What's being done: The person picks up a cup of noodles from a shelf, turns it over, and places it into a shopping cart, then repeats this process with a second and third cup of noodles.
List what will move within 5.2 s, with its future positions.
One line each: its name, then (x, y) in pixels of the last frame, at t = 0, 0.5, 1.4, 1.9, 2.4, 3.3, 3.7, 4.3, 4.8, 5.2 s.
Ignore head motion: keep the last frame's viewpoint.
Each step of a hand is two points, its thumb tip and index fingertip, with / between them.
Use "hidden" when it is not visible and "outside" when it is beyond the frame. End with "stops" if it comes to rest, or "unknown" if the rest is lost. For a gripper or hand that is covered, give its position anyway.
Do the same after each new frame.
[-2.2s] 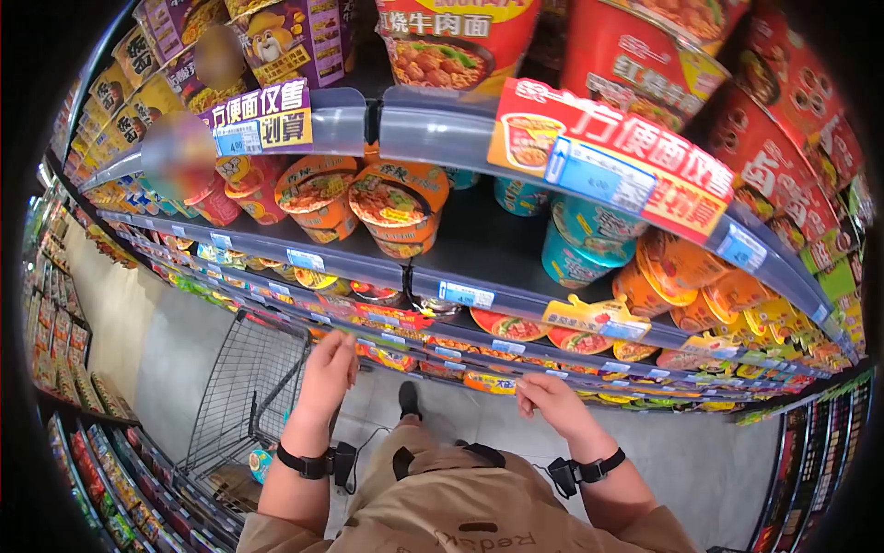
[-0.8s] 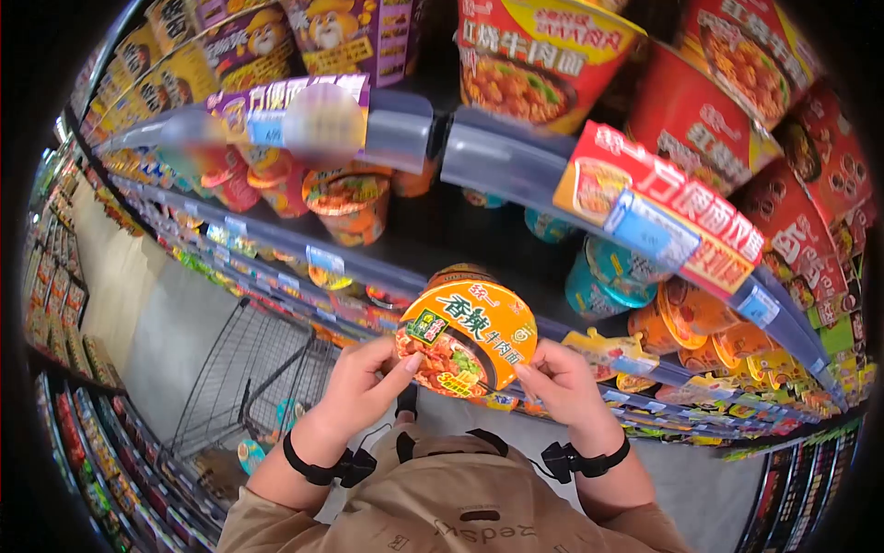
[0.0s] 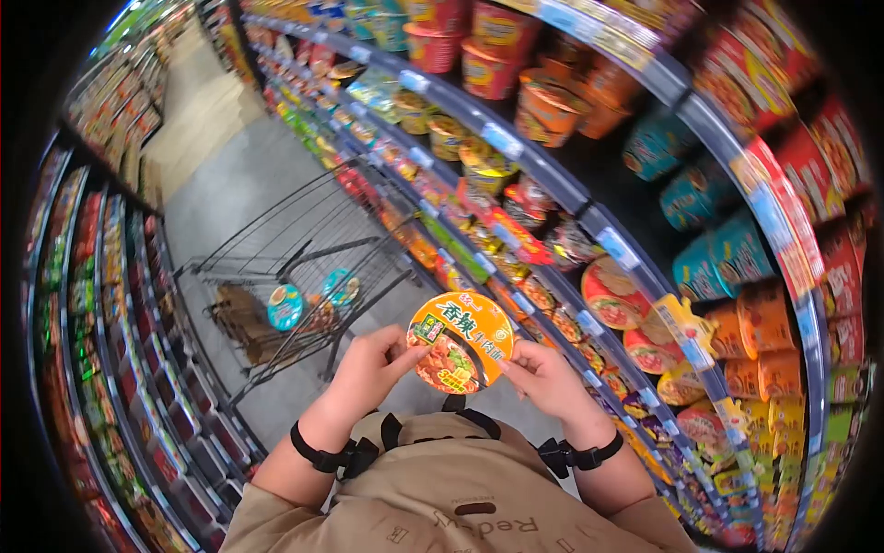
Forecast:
orange noodle cup: (460, 341) (260, 358) (300, 258) (327, 273) stops
left hand: (425, 352)/(397, 363) (243, 374)/(241, 385) (286, 272)/(282, 281) (325, 274)/(325, 285) (327, 280)/(334, 291) (232, 327)/(232, 337) (277, 309)/(276, 323) (446, 288)/(432, 297) (471, 221)/(457, 235) (499, 99)/(492, 108)
right hand: (501, 364)/(508, 374) (291, 360)/(306, 370) (318, 248)/(326, 256) (341, 263)/(348, 267) (336, 258)/(346, 262) (413, 336)/(416, 354) (452, 353)/(452, 373) (597, 396)/(586, 412) (597, 319)/(595, 338) (614, 182)/(611, 200)

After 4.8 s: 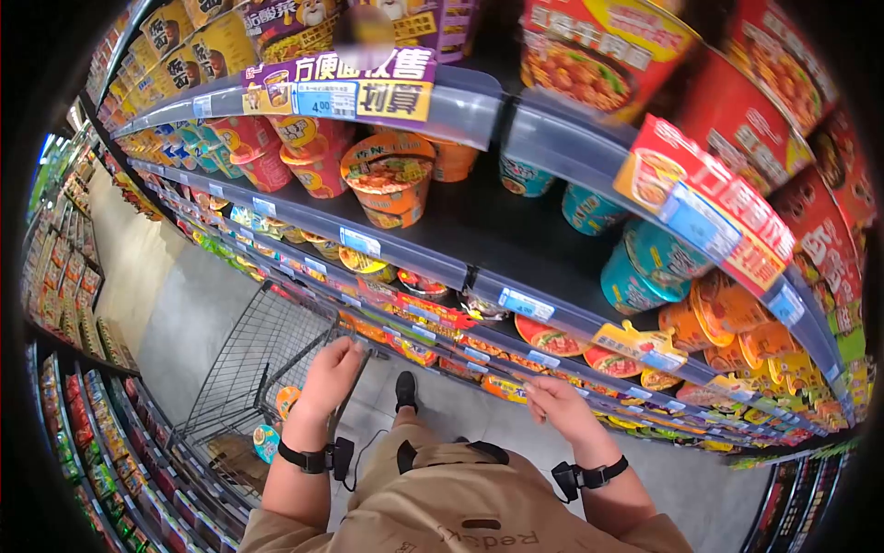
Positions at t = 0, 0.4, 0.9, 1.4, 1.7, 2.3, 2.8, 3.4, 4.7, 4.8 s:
orange noodle cup: (389, 178) (389, 178) (389, 193) (389, 210) (420, 303) (439, 422) (324, 476) (262, 501) (286, 406) (278, 408)
left hand: (360, 348)/(355, 365) (324, 214)/(322, 227) (343, 179)/(353, 168) (340, 228)/(325, 227) (376, 342)/(358, 334) (405, 451)/(393, 461) (296, 510)/(297, 512) (243, 527)/(246, 530) (271, 427)/(278, 434) (263, 432)/(268, 439)
right hand: (528, 387)/(534, 406) (478, 252)/(482, 278) (464, 203)/(462, 207) (430, 235)/(433, 241) (469, 312)/(469, 330) (480, 427)/(494, 441) (349, 478)/(369, 487) (270, 501)/(284, 509) (274, 390)/(287, 385) (265, 392)/(277, 386)

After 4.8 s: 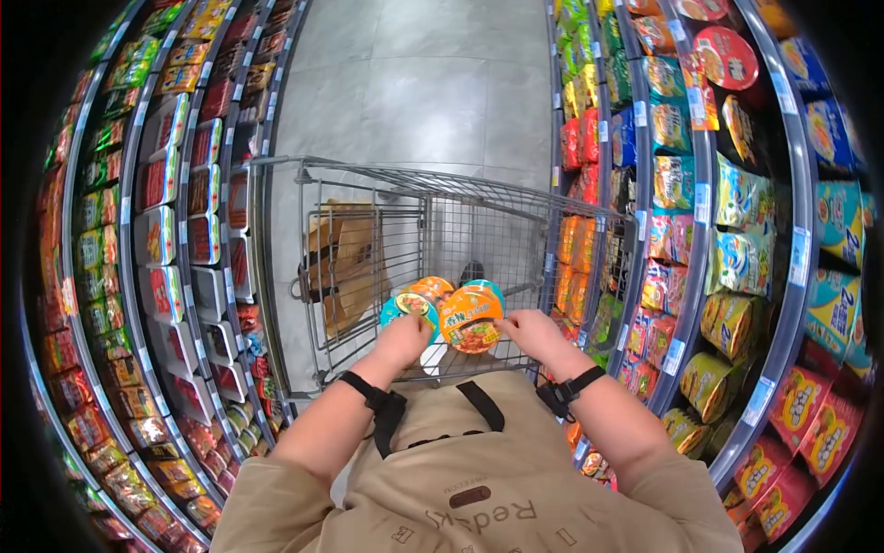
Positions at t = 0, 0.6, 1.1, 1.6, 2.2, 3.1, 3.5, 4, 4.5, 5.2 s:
teal noodle cup: (407, 314) (410, 322) (370, 365) (363, 473) (426, 520) outside outside outside outside outside
left hand: (430, 331)/(421, 328) (392, 322)/(385, 333) (338, 382)/(327, 369) (333, 498)/(355, 448) (424, 532)/(445, 484) outside outside outside outside outside
right hand: (496, 324)/(510, 332) (418, 314)/(436, 312) (397, 348)/(409, 362) (403, 493)/(399, 502) outside/(444, 537) outside outside outside outside outside

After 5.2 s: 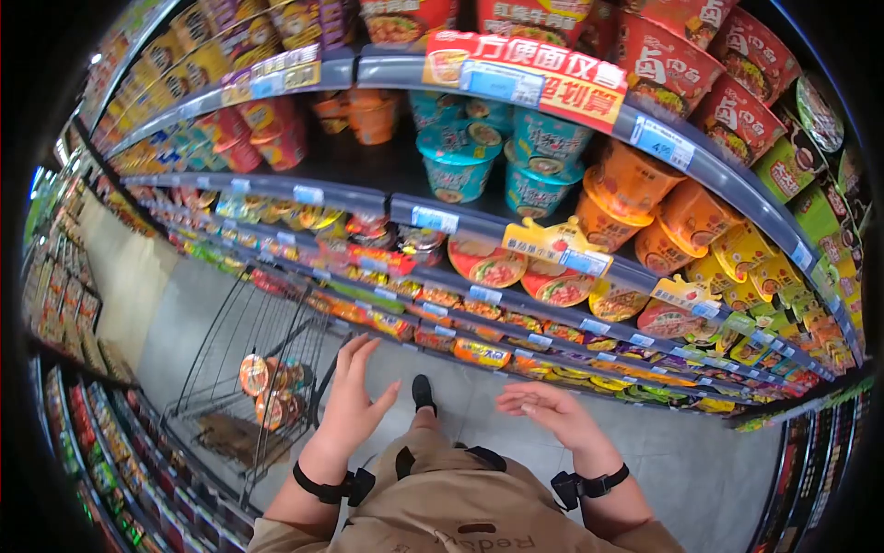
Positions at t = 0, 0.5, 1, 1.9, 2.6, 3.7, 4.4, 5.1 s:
orange noodle cup: (256, 375) (256, 375) (256, 375) (256, 375) (258, 372) (206, 412) (327, 336) (350, 195)
left hand: (391, 385)/(375, 340) (360, 483)/(360, 454) (229, 487)/(223, 466) (226, 408)/(228, 413) (249, 381)/(254, 392) (215, 439)/(192, 399) (314, 383)/(294, 318) (323, 245)/(312, 195)
right hand: (524, 410)/(506, 388) (459, 447)/(446, 437) (279, 442)/(281, 446) (242, 365)/(252, 368) (262, 361)/(273, 360) (212, 402)/(229, 408) (364, 363)/(369, 334) (386, 250)/(392, 201)

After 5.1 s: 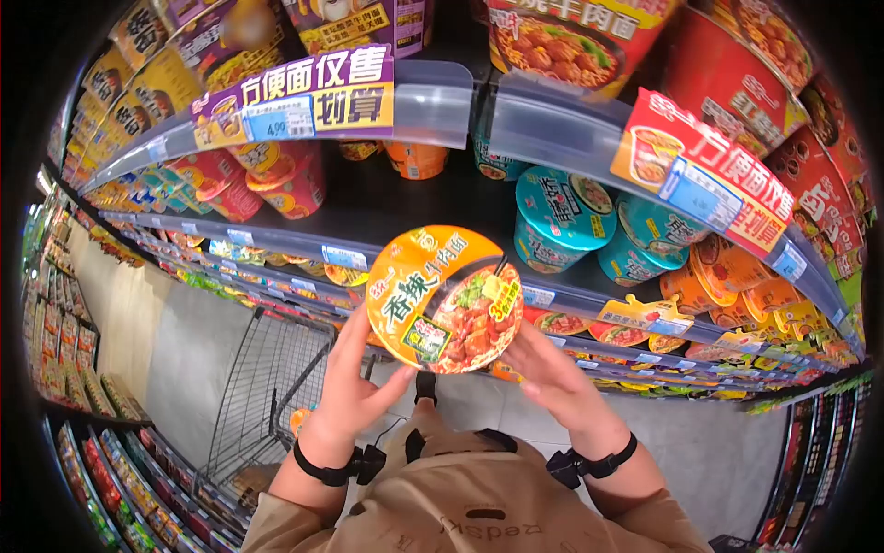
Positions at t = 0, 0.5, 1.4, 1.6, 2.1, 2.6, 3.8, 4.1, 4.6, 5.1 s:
orange noodle cup: (301, 420) (301, 420) (301, 420) (301, 420) (301, 420) (301, 420) (301, 420) (307, 427) (295, 431) (219, 486)
orange noodle cup: (443, 300) (440, 225) (457, 200) stops
left hand: (410, 367)/(378, 298) (419, 243)/(414, 190) (392, 284)/(371, 221) (374, 367)/(366, 353) (306, 504)/(307, 510) (251, 549)/outside (293, 452)/(293, 451) (302, 439)/(305, 440) (286, 448)/(290, 447) (237, 519)/(203, 491)
right hand: (519, 390)/(508, 310) (489, 271)/(496, 213) (532, 347)/(517, 337) (535, 398)/(529, 404) (475, 445)/(485, 462) (319, 487)/(335, 499) (297, 414)/(308, 417) (307, 425)/(319, 422) (297, 419)/(310, 417) (221, 468)/(233, 480)

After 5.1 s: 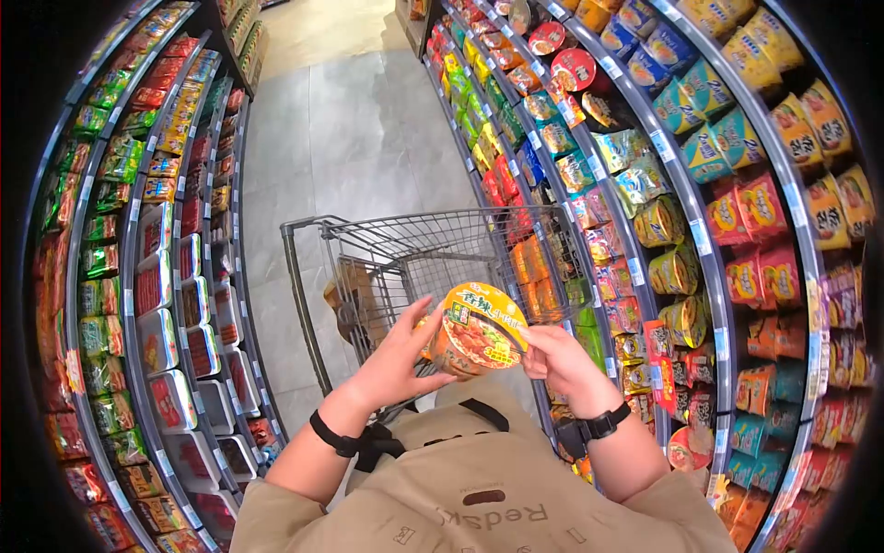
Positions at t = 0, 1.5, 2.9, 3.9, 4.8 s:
orange noodle cup: (481, 330) (731, 427) (754, 352) (770, 358) hidden
left hand: (448, 378)/(439, 304) (703, 444)/(717, 391) (737, 352)/(750, 330) (629, 414)/(632, 391) (316, 463)/(308, 456)
right hand: (525, 328)/(525, 353) (716, 480)/(719, 455) (754, 404)/(754, 380) (692, 449)/(682, 450) (509, 457)/(505, 470)

